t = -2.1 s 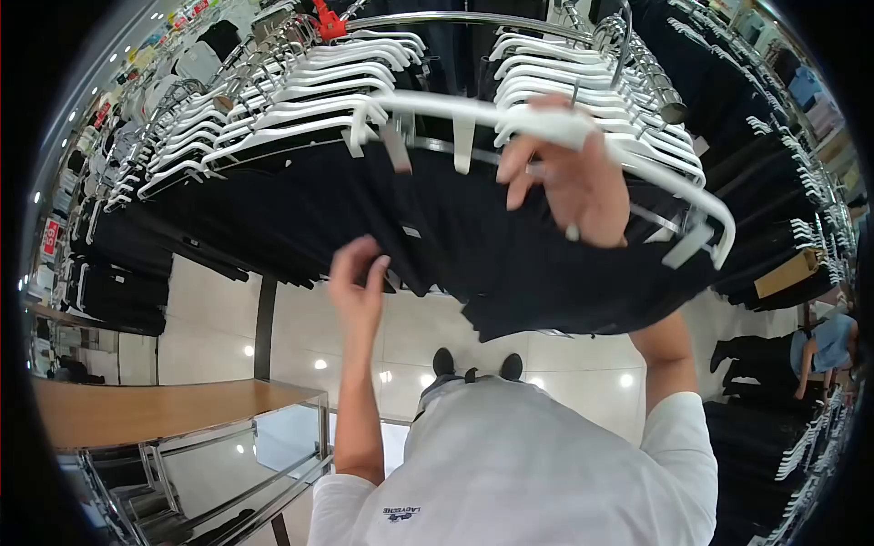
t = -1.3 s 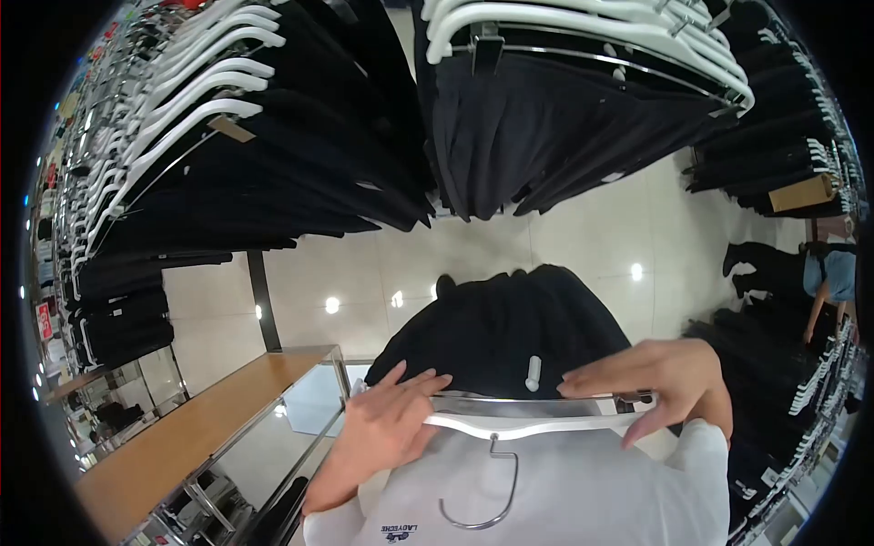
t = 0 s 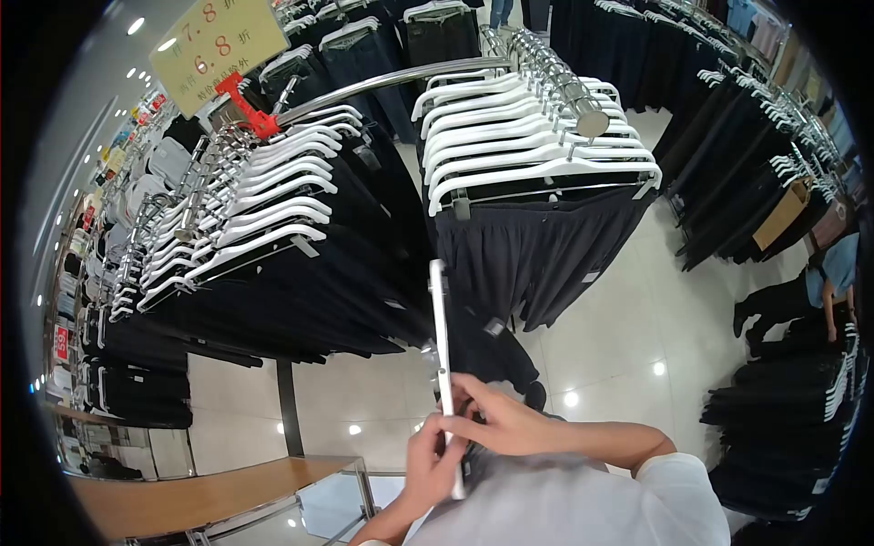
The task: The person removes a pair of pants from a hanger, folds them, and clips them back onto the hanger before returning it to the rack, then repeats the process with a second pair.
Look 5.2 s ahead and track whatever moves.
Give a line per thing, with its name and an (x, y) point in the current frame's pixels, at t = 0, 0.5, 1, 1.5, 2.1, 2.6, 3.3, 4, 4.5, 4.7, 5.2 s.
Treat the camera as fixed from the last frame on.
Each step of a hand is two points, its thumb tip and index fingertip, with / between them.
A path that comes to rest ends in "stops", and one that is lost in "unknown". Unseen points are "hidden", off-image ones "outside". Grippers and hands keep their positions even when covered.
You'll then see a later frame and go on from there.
black pants on white clip hanger: (471, 369) (517, 358) (537, 264) (615, 322) (631, 325) (576, 299) (553, 261) (543, 261) stops
left hand: (465, 434)/(461, 427) (447, 342)/(396, 306) (469, 233)/(451, 219) (574, 500)/(606, 450) (529, 233)/(546, 230) (471, 229)/(494, 235) (455, 210)/(474, 211) (440, 261)/(437, 253) (460, 245)/(449, 241) (457, 240)/(448, 243) (469, 236)/(436, 217)
right hand: (447, 425)/(442, 389) (557, 336)/(555, 317) (587, 190)/(592, 176) (684, 223)/(699, 204) (652, 244)/(636, 238) (664, 237)/(631, 212) (642, 234)/(645, 235) (634, 259)/(633, 253) (654, 214)/(652, 210) (659, 208)/(655, 210) (648, 200)/(663, 184)

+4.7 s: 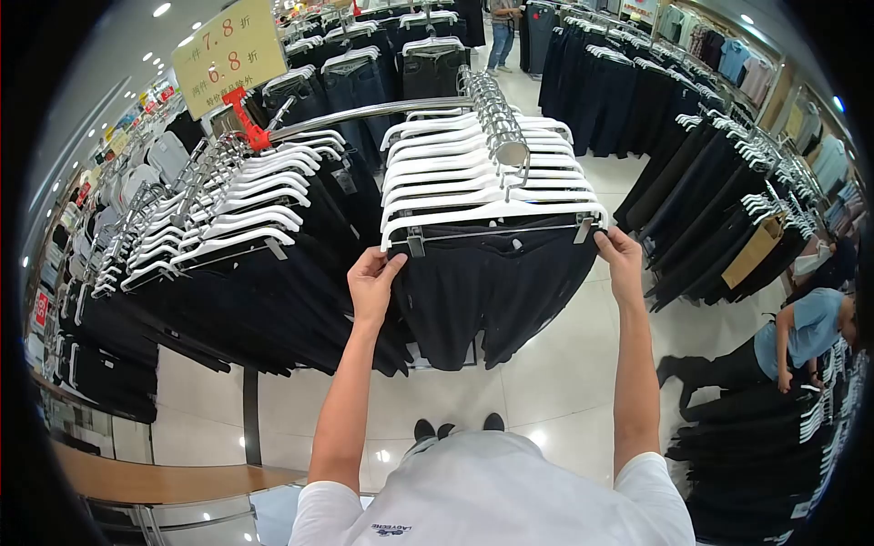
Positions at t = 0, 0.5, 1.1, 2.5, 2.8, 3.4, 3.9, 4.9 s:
black pants on white clip hanger: (492, 280) (489, 279) (491, 274) (469, 277) stops
navy pants on white clip hanger: (253, 300) (253, 300) (253, 300) (253, 300) (253, 300) (253, 300) (221, 284) (256, 303)
left hand: (403, 255)/(395, 257) (411, 250)/(385, 233) (422, 243)/(388, 228) (408, 495)/(410, 495) (386, 480)/(388, 480) (246, 365)/(246, 362) (184, 273)/(173, 265) (217, 320)/(220, 312)
right hand: (596, 235)/(594, 237) (582, 226)/(600, 213) (580, 218)/(598, 218) (468, 345)/(458, 339) (407, 343)/(393, 338) (260, 254)/(262, 229) (264, 238)/(260, 222) (282, 294)/(301, 285)

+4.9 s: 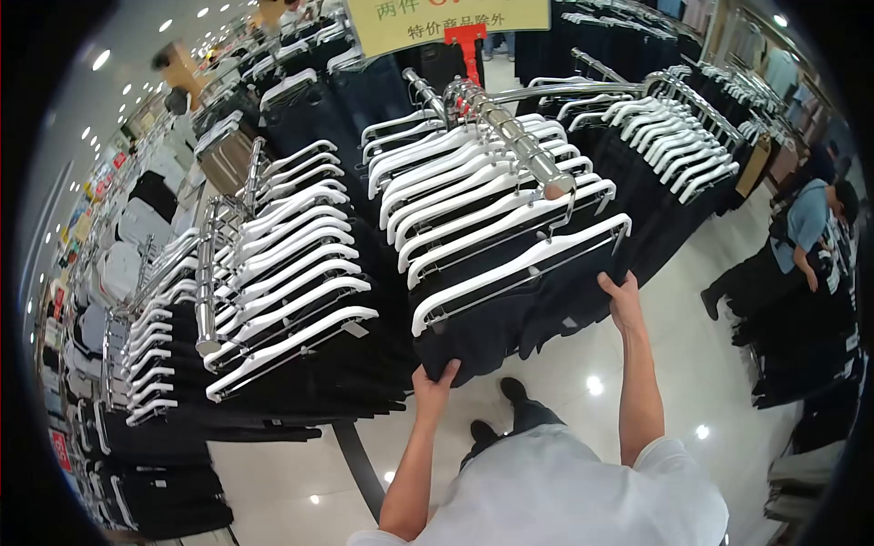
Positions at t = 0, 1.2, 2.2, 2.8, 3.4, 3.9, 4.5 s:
navy pants on white clip hanger: (526, 307) (540, 292) (541, 305) (547, 310) stops
left hand: (458, 360)/(450, 349) (540, 285)/(536, 272) (457, 303)/(405, 298) (462, 297)/(436, 303) (448, 295)/(434, 303) (449, 293)/(431, 302) (448, 296)/(427, 299)
right hand: (600, 273)/(600, 260) (621, 241)/(617, 224) (618, 233)/(617, 208) (619, 229)/(622, 212) (618, 221)/(620, 205) (618, 226)/(618, 209) (618, 232)/(615, 212)

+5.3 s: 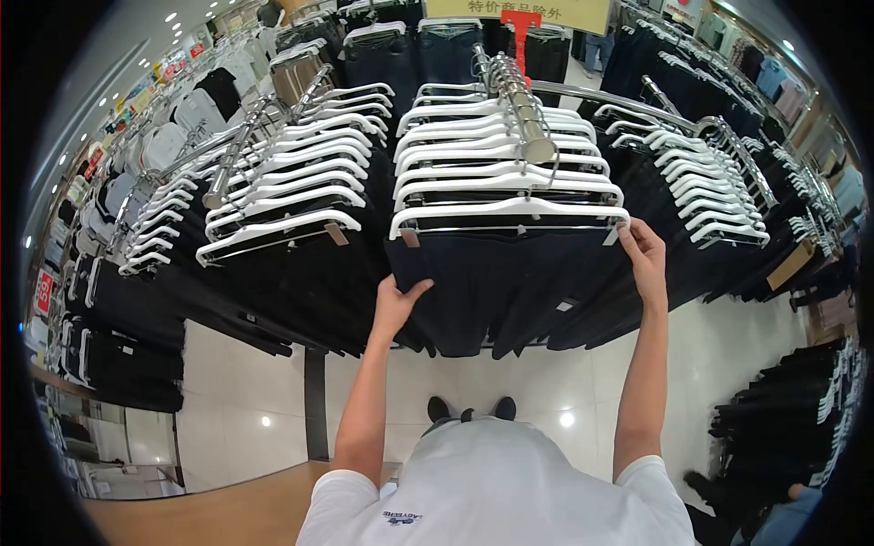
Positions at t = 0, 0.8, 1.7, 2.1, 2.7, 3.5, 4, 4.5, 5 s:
navy pants on white clip hanger: (508, 273) (484, 281) (487, 276) (503, 269) (489, 267) (596, 327) (613, 336) (582, 331) (585, 316)
left hand: (429, 279)/(424, 274) (407, 254)/(404, 247) (411, 265)/(402, 249) (402, 324)/(401, 314) (406, 229)/(402, 220) (565, 445)/(591, 368) (527, 345)/(523, 299) (454, 346)/(453, 337) (443, 364)/(437, 341)
right hand: (621, 229)/(614, 219) (420, 243)/(414, 210) (429, 242)/(427, 214) (613, 245)/(613, 238) (541, 220)/(541, 186) (692, 229)/(696, 196) (714, 229)/(651, 190) (647, 193)/(587, 174) (693, 195)/(625, 164)

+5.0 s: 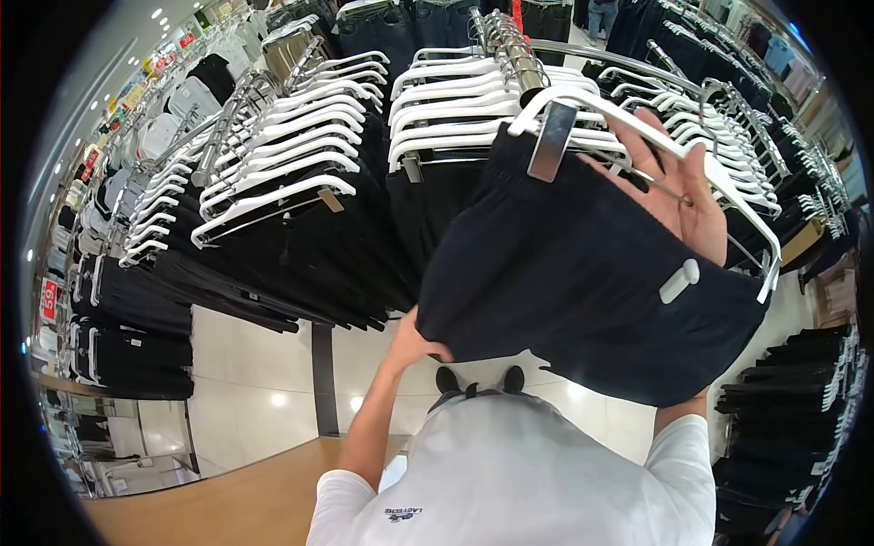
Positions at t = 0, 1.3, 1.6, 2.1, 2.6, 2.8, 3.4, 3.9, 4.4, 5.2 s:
navy pants on white clip hanger: (594, 280) (565, 341) (574, 316) (567, 334) (554, 329) (550, 334) (519, 343) (519, 343) (523, 340) (540, 328)
left hand: (446, 333)/(440, 309) (502, 361)/(495, 340) (443, 378)/(438, 371) (477, 351)/(477, 315) (469, 315)/(481, 285) (487, 346)/(489, 314) (482, 302)/(482, 301) (484, 303)/(487, 311) (472, 301)/(465, 310) (391, 326)/(403, 316)
right hand: (708, 148)/(633, 113) (544, 296)/(535, 226) (576, 261)/(567, 193) (565, 258)/(555, 205) (538, 276)/(549, 227) (543, 266)/(556, 221) (488, 345)/(512, 262) (489, 325)/(508, 266) (510, 306)/(531, 250) (595, 260)/(579, 211)

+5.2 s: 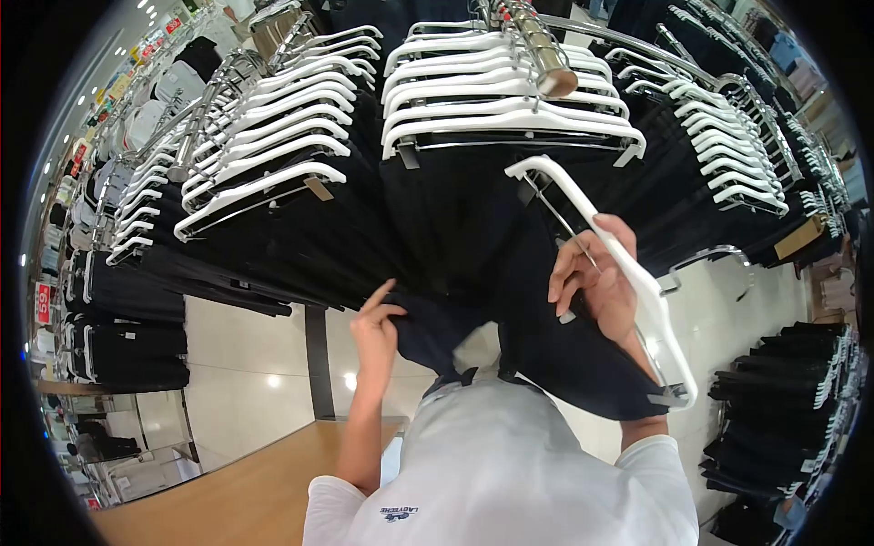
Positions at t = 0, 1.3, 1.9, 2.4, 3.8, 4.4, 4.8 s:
navy pants on white clip hanger: (546, 328) (578, 360) (592, 332) (570, 325) (533, 347) (536, 349) (541, 342)
left hand: (387, 320)/(398, 308) (527, 335)/(537, 302) (479, 374)/(474, 347) (465, 345)/(473, 335) (490, 298)/(491, 291) (492, 305)/(497, 306) (465, 293)/(477, 288)
right hand: (613, 264)/(596, 208) (589, 311)/(529, 253) (609, 294)/(604, 203) (583, 272)/(564, 209) (498, 327)/(506, 264) (502, 331)/(512, 257) (529, 295)/(538, 243)

